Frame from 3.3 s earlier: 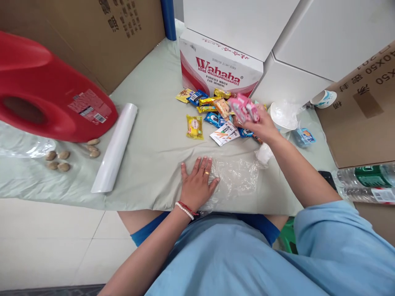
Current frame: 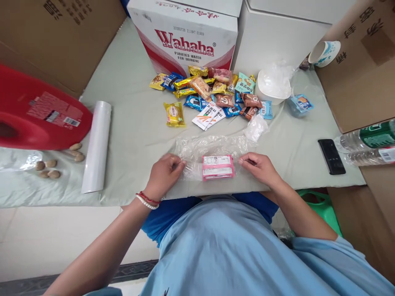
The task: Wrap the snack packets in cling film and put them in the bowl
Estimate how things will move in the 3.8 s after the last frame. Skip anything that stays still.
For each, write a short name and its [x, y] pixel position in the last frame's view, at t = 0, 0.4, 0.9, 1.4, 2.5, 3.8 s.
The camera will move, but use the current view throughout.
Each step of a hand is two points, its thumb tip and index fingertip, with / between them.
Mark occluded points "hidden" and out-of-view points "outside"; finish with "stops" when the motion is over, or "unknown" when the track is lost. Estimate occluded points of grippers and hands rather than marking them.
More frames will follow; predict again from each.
clear cling film sheet: [213, 158] [210, 157] [208, 156] [205, 163] [216, 167] [209, 169]
left hand: [183, 163]/[181, 167] [190, 185]/[195, 182] [218, 173]/[222, 167] [214, 169]/[216, 167] [204, 166]/[207, 166] [198, 168]/[198, 163]
right hand: [238, 162]/[237, 165] [232, 156]/[230, 156] [226, 147]/[226, 144] [214, 158]/[208, 158] [216, 180]/[204, 179] [219, 167]/[218, 170]

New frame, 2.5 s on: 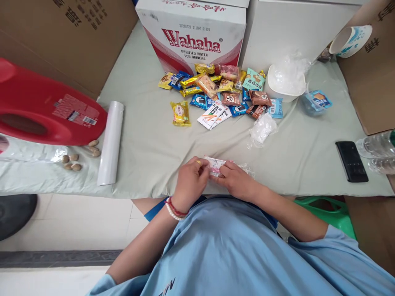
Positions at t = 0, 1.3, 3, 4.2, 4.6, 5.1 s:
pink snack packets: [215, 167] [215, 169] hidden [329, 91] stops
clear cling film sheet: [219, 168] [214, 169] hidden [329, 91] stops
clear cling film sheet: hidden hidden hidden [224, 167] [227, 169] [233, 168]
left hand: [206, 167]/[210, 167] [201, 168]/[201, 163] [197, 172]/[197, 171] [220, 159]/[216, 165] [213, 162]/[208, 169] [220, 175]/[216, 163]
right hand: [219, 181]/[207, 178] [222, 167]/[221, 171] unknown

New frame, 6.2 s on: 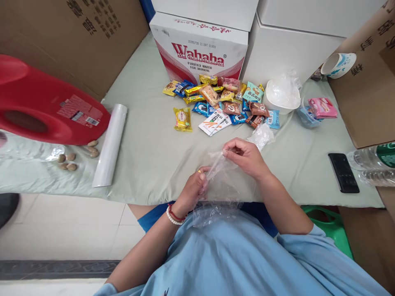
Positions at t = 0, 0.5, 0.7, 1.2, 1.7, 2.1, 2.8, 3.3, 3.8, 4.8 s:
clear cling film sheet: [219, 183] [211, 177] [209, 176] [206, 170] [212, 168] [209, 171] [213, 173] stops
blue snack packet: [238, 118] [238, 118] [238, 118] [238, 118] [238, 118] [238, 118] [236, 119] [218, 179] [214, 165] [204, 170]
blue snack packet: [201, 109] [201, 109] [201, 109] [201, 109] [201, 109] [201, 109] [201, 109] [201, 109] [201, 109] [206, 159]
right hand: [220, 151]/[222, 152] [206, 187]/[210, 185] [216, 173]/[221, 176] [242, 160]/[246, 162] [247, 162]/[246, 163] [235, 196]/[238, 200] [238, 124]/[236, 118] [214, 162]/[216, 164] [218, 154]/[212, 156] [205, 151]/[200, 155]

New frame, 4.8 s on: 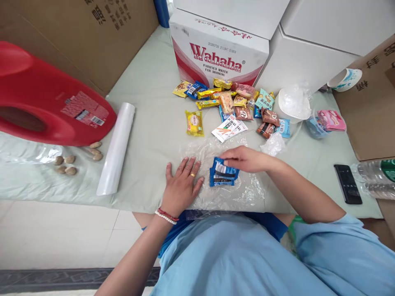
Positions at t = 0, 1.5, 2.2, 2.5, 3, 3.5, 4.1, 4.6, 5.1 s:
clear cling film sheet: [225, 181] [225, 181] [224, 180] [221, 179] [219, 169] [211, 167] [216, 162] [213, 170] [220, 164]
blue snack packet: [221, 179] [214, 178] [225, 176] [225, 176] [225, 176] [225, 176] [222, 170] [214, 170] [220, 164]
blue snack packet: [225, 169] [215, 175] [226, 173] [226, 173] [226, 173] [226, 173] [222, 166] [214, 168] [220, 162]
left hand: [202, 177]/[202, 162] [202, 177]/[202, 162] [185, 215]/[201, 190] [197, 203]/[202, 189] [187, 178]/[192, 186] [174, 191]/[172, 183] [219, 177]/[225, 167] [182, 174]/[186, 169] [215, 171]/[217, 167]
right hand: [223, 160]/[216, 163] [220, 180]/[210, 170] [252, 195]/[245, 191] [251, 179]/[244, 182] [246, 179]/[239, 172] [239, 149]/[233, 144] [208, 143]/[207, 146] [222, 178]/[207, 179] [221, 178]/[215, 181]

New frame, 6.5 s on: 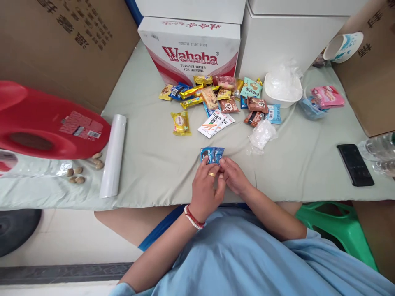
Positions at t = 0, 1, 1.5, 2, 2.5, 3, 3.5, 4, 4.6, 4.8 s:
clear cling film sheet: [212, 155] [322, 93] [321, 88] [316, 91] stops
blue snack packet: [212, 155] [321, 93] [321, 88] [316, 91] stops
blue snack packet: [212, 154] [321, 93] [321, 88] [316, 91] stops
clear cling film sheet: [261, 137] [261, 137] [261, 137] [261, 137] [257, 146] [212, 163] [205, 166] [231, 168] [241, 173] [237, 169]
crumpled cling film piece: hidden [263, 130] [263, 130] [268, 130] [269, 140] [289, 89] [287, 81] stops
right hand: [219, 160]/[218, 166] [335, 90]/[337, 85] [322, 94]/[327, 84] [279, 135]/[275, 136] [278, 144]/[278, 141] [286, 107]/[286, 99] [252, 126]/[251, 114] [247, 164]/[248, 165] [259, 161]/[258, 161] [242, 174]/[237, 163]

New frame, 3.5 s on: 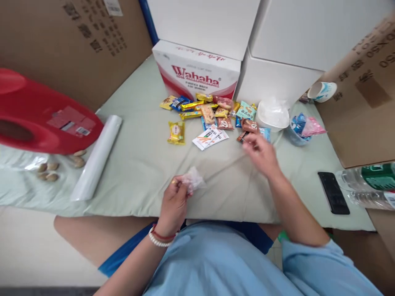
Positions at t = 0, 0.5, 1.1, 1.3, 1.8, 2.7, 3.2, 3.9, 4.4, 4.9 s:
clear cling film sheet: [193, 180] [218, 184] [227, 191] [223, 186] [221, 182] [216, 180] [217, 187] [203, 187] [208, 191] [207, 183]
left hand: [191, 179]/[189, 183] [206, 178]/[205, 181] [210, 182]/[210, 181] [215, 185]/[215, 177] [204, 180]/[205, 172] [196, 181]/[195, 177] [186, 178]/[186, 175] [211, 197]/[207, 203] [198, 188]/[199, 191] [177, 185]/[163, 178]
right hand: [242, 146]/[242, 135] [234, 182]/[236, 183] [246, 180]/[245, 181] [228, 192]/[225, 180] [240, 193]/[234, 190] [231, 182]/[229, 159] [250, 190]/[251, 194] [203, 224]/[204, 230] [226, 184]/[220, 177] [238, 181]/[244, 168]

